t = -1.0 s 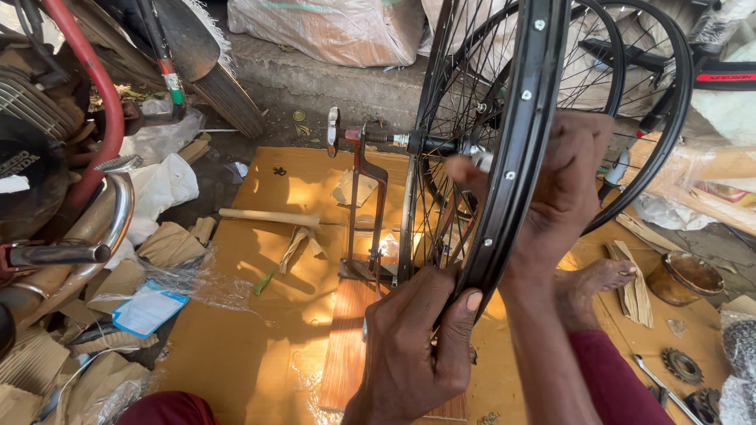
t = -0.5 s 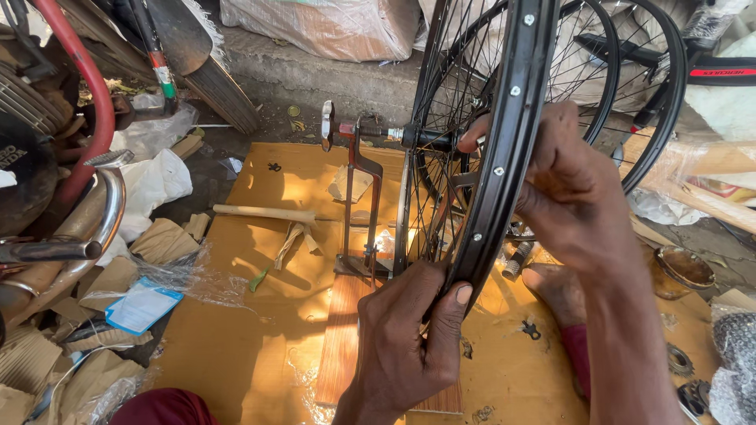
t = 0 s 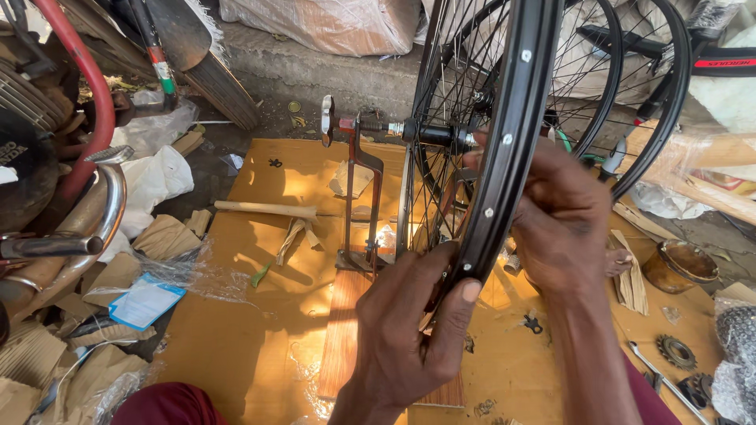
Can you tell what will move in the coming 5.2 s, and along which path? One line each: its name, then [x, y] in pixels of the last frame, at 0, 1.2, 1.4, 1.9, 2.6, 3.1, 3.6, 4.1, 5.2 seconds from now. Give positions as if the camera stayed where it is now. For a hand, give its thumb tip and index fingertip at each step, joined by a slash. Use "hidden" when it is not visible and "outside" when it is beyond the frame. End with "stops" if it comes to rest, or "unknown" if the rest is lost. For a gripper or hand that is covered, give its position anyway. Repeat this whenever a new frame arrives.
black spoked bicycle wheel: [478, 142] [434, 197] stops
clear plastic wrap strip: [198, 279] [198, 279] [198, 279] [213, 257] [138, 235] [204, 218] [208, 227] [191, 249] [117, 304]
left hand: [467, 279]/[458, 246] [207, 277]/[199, 267] [177, 275]/[153, 262] [173, 263]/[162, 253] [110, 226]/[101, 228] [189, 269]/[189, 256] [183, 279]/[186, 273] [206, 290]/[192, 289] [355, 294]/[353, 286]
right hand: [490, 182]/[498, 149] [481, 394]/[479, 387] outside outside outside outside outside outside/[371, 418] [475, 400]/[470, 401]

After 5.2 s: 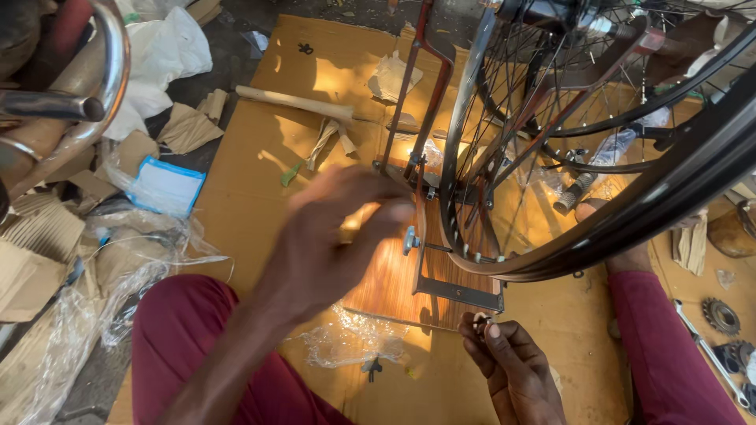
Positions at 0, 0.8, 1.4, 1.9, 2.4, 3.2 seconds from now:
black spoked bicycle wheel: [579, 106] [600, 91] [602, 99] [578, 126] [585, 93] [526, 109]
round metal spoke key: [482, 323] [513, 321] [510, 319] [508, 317] [515, 315] [524, 265]
left hand: [404, 214]/[399, 204] [645, 230]/[577, 202] [621, 222]/[571, 228] [552, 253]/[516, 259] [664, 231]/[582, 207] [443, 273]/[451, 242]
right hand: [494, 330]/[487, 330] [496, 337]/[526, 307] [492, 332]/[532, 298] [493, 336]/[535, 299] [500, 333]/[535, 299] [508, 288]/[523, 246]

